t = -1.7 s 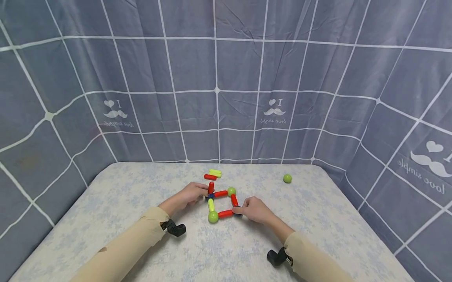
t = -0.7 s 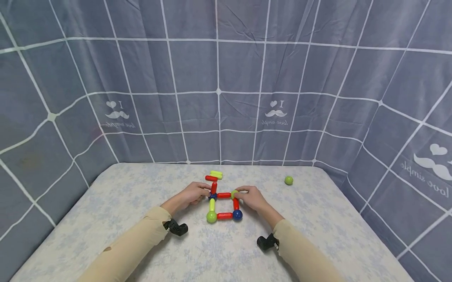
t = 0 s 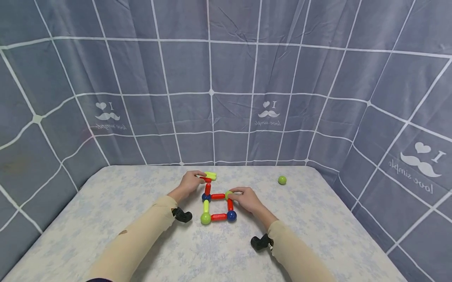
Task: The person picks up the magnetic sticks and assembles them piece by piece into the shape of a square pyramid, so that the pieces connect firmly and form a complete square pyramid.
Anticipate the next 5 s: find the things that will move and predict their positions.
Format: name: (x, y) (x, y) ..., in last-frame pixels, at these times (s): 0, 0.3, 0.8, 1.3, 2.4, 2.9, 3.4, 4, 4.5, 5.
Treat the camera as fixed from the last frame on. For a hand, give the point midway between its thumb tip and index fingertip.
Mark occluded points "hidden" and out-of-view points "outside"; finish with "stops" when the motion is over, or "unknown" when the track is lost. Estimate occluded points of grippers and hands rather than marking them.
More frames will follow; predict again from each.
red magnetic stick: (206, 179) (206, 180) (205, 181) (202, 180) (204, 194) (211, 203) (209, 206) (207, 207) (206, 208) (202, 205)
left hand: (203, 179) (201, 180) (200, 183) (199, 183) (201, 197) (208, 204) (206, 207) (204, 210) (205, 215) (200, 212)

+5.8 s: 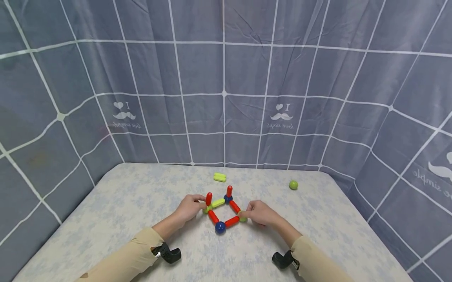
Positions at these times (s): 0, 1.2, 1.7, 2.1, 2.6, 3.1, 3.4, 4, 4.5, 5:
red magnetic stick: (209, 199) (214, 194) stops
lime magnetic stick: (220, 179) (220, 179) (220, 179) (220, 179) (220, 179) (219, 180) (221, 180) (219, 182) (213, 178) (208, 179)
left hand: (205, 206) (210, 199) (210, 194) (211, 181) (213, 179) (214, 181) (216, 183) (210, 187) (209, 181) (205, 182)
right hand: (240, 217) (234, 198) (232, 200) stops

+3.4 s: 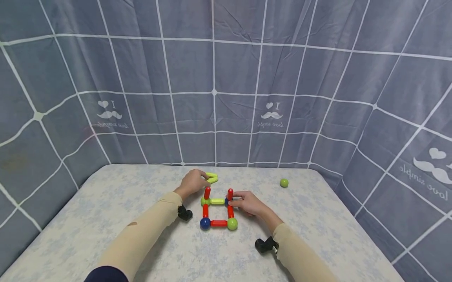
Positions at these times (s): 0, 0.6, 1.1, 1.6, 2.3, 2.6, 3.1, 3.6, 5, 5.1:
red magnetic stick: (207, 193) (207, 193) (207, 193) (207, 193) (207, 193) (207, 193) (207, 193) (207, 193) (231, 190) (232, 190)
lime magnetic stick: (212, 180) (210, 182) (204, 178) (199, 180) (204, 201) (206, 208) (208, 212) (207, 212) (210, 194) (210, 193)
left hand: (207, 183) (201, 187) (200, 182) (196, 182) (201, 203) (204, 210) (205, 216) (204, 217) (205, 197) (205, 197)
right hand: (225, 201) (225, 201) (225, 202) (225, 202) (225, 201) (225, 201) (226, 201) (225, 202) (235, 218) (235, 219)

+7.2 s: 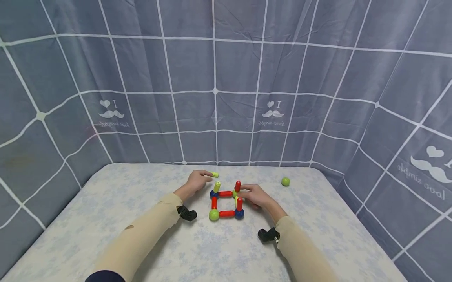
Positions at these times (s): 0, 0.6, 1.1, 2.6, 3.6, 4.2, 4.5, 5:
lime magnetic stick: (213, 175) (214, 175) (212, 178) (207, 186) (215, 205) stops
left hand: (210, 178) (210, 176) (208, 180) (205, 189) (213, 205) stops
right hand: (233, 192) (233, 192) (233, 192) (233, 193) (233, 193) (235, 192) (241, 199) (233, 208)

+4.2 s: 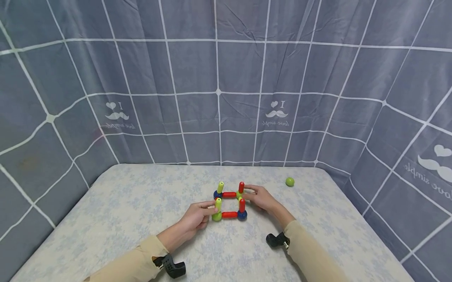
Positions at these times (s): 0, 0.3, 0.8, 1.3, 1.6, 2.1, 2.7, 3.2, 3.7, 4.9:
left hand: (216, 206) (217, 208) (218, 207) (221, 205) (221, 205) (221, 205) (219, 190) (221, 191) (221, 200) (224, 192)
right hand: (239, 192) (245, 199) (236, 208) (234, 206) (234, 207) (234, 208) (237, 188) (232, 191) (233, 204) (233, 192)

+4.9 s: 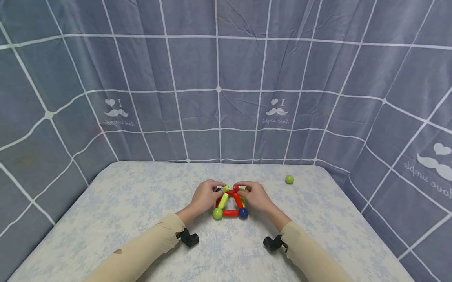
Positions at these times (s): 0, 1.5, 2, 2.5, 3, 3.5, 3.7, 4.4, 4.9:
green magnetic ball: (289, 179) (289, 179) (289, 179) (289, 180) (289, 180) (289, 180) (290, 180) (277, 176) (257, 176)
left hand: (223, 190) (216, 193) (216, 211) stops
right hand: (233, 190) (239, 187) (248, 185) (272, 174) (288, 175) (288, 178) (288, 179) (274, 175) (254, 176)

